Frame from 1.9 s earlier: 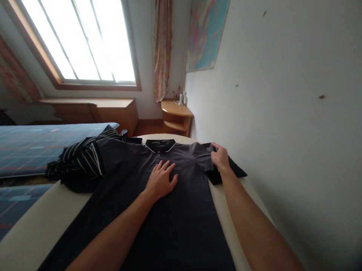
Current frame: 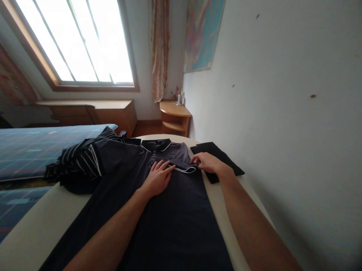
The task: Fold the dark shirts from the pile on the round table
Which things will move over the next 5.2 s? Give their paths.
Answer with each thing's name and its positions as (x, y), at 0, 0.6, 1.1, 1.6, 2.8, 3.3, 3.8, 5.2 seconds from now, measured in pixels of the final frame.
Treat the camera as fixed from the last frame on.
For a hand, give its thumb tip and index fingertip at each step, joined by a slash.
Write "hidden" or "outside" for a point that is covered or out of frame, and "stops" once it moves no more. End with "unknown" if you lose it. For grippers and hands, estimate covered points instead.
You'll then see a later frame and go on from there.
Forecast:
dark navy polo shirt with white trim: (154, 203) (154, 203) (154, 205) (153, 204) (148, 211) stops
left hand: (169, 173)/(175, 166) (168, 172)/(173, 166) (168, 172)/(172, 162) (169, 171)/(173, 164) (174, 198)/(177, 179) stops
right hand: (199, 167)/(191, 164) (191, 170)/(187, 168) (197, 162)/(193, 161) (194, 166)/(190, 160) (182, 161)/(186, 158) (176, 147)/(179, 150) (171, 149)/(175, 150) (177, 150)/(178, 150)

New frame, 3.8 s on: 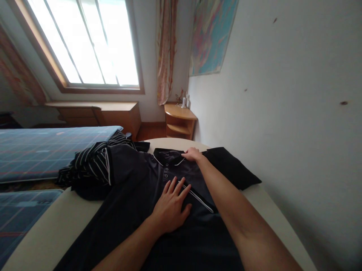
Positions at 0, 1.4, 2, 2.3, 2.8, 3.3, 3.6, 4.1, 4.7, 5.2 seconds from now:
dark navy polo shirt with white trim: (160, 217) (162, 219) (160, 222) (161, 225) (163, 224) (161, 226) (163, 227) stops
left hand: (190, 206)/(193, 186) (190, 205)/(192, 185) (190, 202)/(192, 184) (188, 199)/(190, 183) (189, 198)/(191, 182) (184, 193)/(188, 177) (191, 202)/(202, 189) (182, 193)/(197, 184) (190, 193)/(188, 187) (189, 191)/(189, 185)
right hand: (182, 154)/(185, 155) (188, 155)/(189, 155) (192, 175)/(197, 166) (195, 184)/(197, 172) (210, 182)/(210, 179) (208, 184)/(210, 180) (206, 184)/(208, 175) (197, 197)/(196, 178) (194, 221)/(202, 220) (193, 232)/(201, 226)

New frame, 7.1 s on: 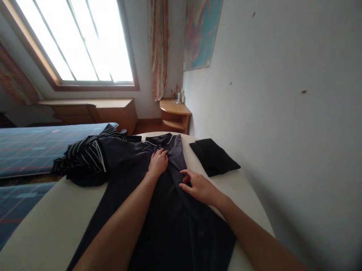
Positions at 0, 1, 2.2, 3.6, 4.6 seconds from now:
dark navy polo shirt with white trim: (154, 193) (155, 196) (154, 195) (144, 216) (143, 218)
left hand: (166, 156)/(169, 151) (163, 172)/(170, 164) (164, 178)/(171, 172) (143, 249)/(172, 241) outside
right hand: (181, 186)/(180, 174) (178, 239)/(161, 197) (188, 203)/(192, 201) outside outside

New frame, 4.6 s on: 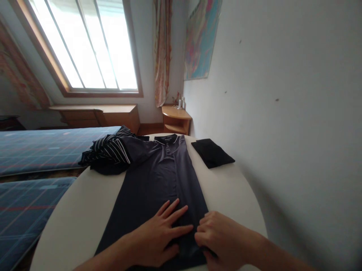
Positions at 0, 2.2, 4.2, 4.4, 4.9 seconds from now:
dark navy polo shirt with white trim: (159, 193) (163, 187) (166, 193) (166, 193) (164, 191)
left hand: (174, 251)/(195, 227) (190, 253)/(202, 250) (220, 261)/(229, 260) (196, 200)/(201, 190) (190, 198)/(196, 182)
right hand: (209, 256)/(208, 253) (176, 157)/(173, 154) (183, 167)/(181, 161) (184, 166)/(180, 161) (179, 155)/(182, 148)

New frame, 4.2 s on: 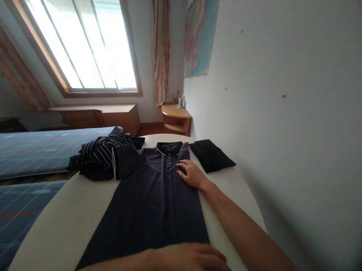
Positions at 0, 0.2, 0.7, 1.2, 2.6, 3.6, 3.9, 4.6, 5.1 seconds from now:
dark navy polo shirt with white trim: (157, 203) (158, 202) (157, 199) (157, 196) (158, 203) (160, 208) (160, 209) (162, 208) (162, 206)
left hand: outside (189, 212)/(196, 200) (183, 209)/(191, 190) (178, 191)/(181, 174) (182, 188)/(181, 173) (163, 175)/(163, 164) (165, 176)/(164, 166) (142, 170)/(142, 163) (122, 168)/(112, 163)
right hand: (178, 172)/(176, 165) (179, 171)/(176, 165) (174, 159)/(178, 150) (182, 144)/(183, 144) (183, 154)/(182, 154) (178, 158)/(179, 159) (176, 161)/(177, 158) (176, 159)/(183, 157) (169, 161)/(171, 157)

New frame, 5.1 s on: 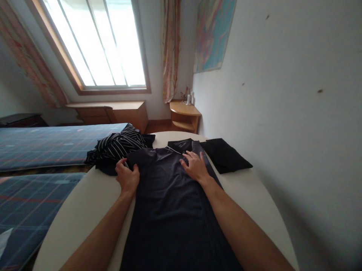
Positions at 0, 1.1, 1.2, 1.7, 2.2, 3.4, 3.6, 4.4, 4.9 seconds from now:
dark navy polo shirt with white trim: (174, 205) (173, 194) (173, 193) (173, 192) (173, 186) (177, 190) stops
left hand: (135, 164)/(126, 159) (135, 162)/(131, 149) (136, 162)/(132, 149) (139, 162)/(134, 148) (151, 164)/(154, 151) (144, 175)/(152, 170) (144, 173)/(151, 172) (144, 173)/(147, 174) (143, 171)/(143, 174)
right hand: (181, 160)/(182, 155) (161, 151)/(164, 146) (161, 152)/(163, 148) (158, 156)/(158, 148) unknown

